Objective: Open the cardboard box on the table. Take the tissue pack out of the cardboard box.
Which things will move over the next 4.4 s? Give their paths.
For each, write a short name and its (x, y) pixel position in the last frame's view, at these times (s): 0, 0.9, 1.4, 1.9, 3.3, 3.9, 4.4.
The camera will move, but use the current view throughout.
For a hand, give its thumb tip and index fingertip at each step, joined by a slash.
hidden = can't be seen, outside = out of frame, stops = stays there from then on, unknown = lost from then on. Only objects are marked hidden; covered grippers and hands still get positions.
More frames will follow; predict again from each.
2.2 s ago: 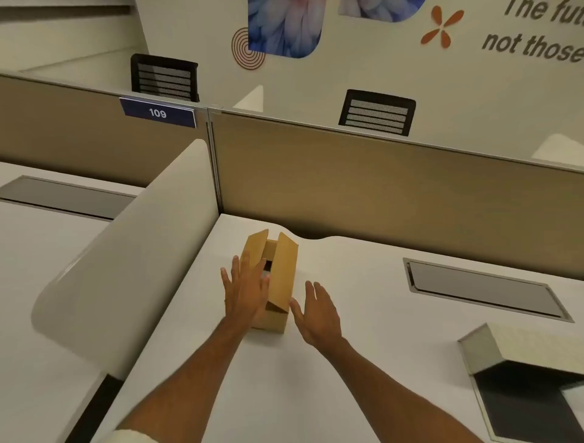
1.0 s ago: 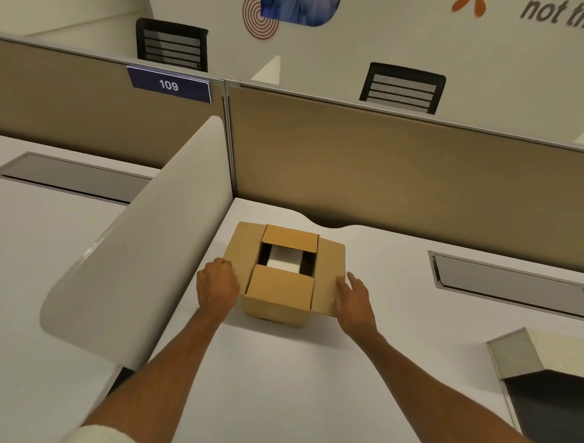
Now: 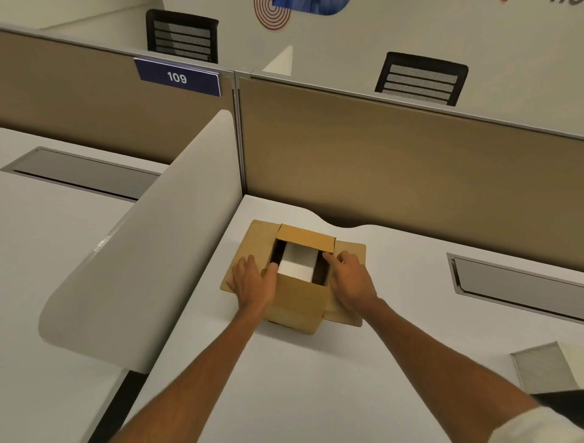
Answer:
white tissue pack: (297, 264) (297, 264) (297, 264) (292, 271) (294, 265) (365, 258) outside
left hand: (270, 264)/(249, 255) (272, 334)/(255, 264) (273, 332)/(256, 262) (272, 332)/(256, 261) (272, 335)/(259, 264) (290, 304)/(276, 257) (388, 278)/(409, 301)
right hand: (328, 269)/(326, 249) (315, 250)/(325, 227) (312, 242)/(323, 229) (283, 270)/(303, 276) (278, 266)/(290, 268) (336, 248)/(341, 246) (462, 290)/(447, 286)

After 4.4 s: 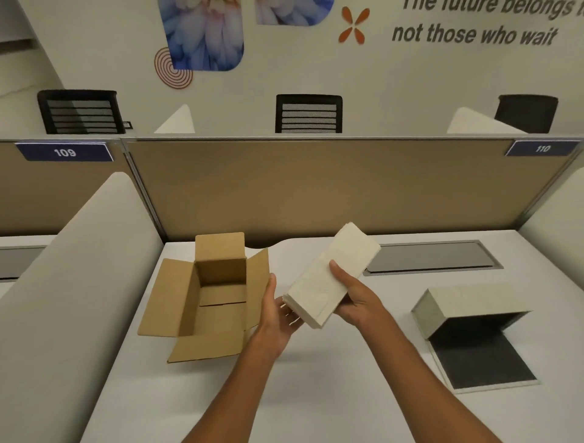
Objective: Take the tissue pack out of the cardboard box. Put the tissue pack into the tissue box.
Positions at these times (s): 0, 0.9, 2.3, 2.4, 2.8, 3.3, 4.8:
white tissue pack: (332, 275) (486, 336) (511, 358) (511, 359) (508, 357) (516, 355) (499, 356)
left hand: (276, 276)/(302, 290) (451, 342)/(432, 337) (480, 353)/(453, 356) (480, 354)/(450, 356) (476, 353)/(448, 357) (512, 384)/(479, 328) (479, 387)/(463, 328)
right hand: (325, 267)/(324, 269) (508, 316)/(493, 314) (527, 351)/(537, 355) (527, 351)/(536, 355) (522, 347)/(537, 352) (532, 373)/(508, 320) (527, 387)/(493, 325)

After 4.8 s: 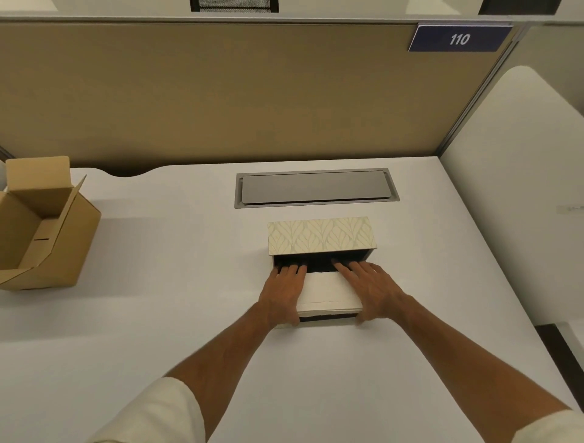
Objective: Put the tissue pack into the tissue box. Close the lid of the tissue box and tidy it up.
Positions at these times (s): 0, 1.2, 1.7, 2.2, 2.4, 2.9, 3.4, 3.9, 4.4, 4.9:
patterned cream tissue box: (322, 256) (322, 256) (322, 256) (322, 259) (324, 268) (326, 280) (327, 283) (327, 284) stops
left hand: (300, 322)/(304, 265) (289, 316)/(296, 263) (282, 246)/(270, 235) (270, 241)/(267, 246) (265, 246)/(267, 263) (277, 285)/(280, 298) (277, 275)/(286, 298) (289, 279)/(286, 294) (292, 282)/(293, 293) (290, 298)/(288, 305)
right hand: (352, 322)/(337, 262) (359, 317)/(341, 260) (359, 254)/(366, 235) (372, 241)/(376, 235) (374, 251)/(383, 248) (377, 267)/(380, 284) (371, 272)/(370, 283) (372, 276)/(370, 282) (371, 278)/(373, 288) (373, 296)/(370, 300)

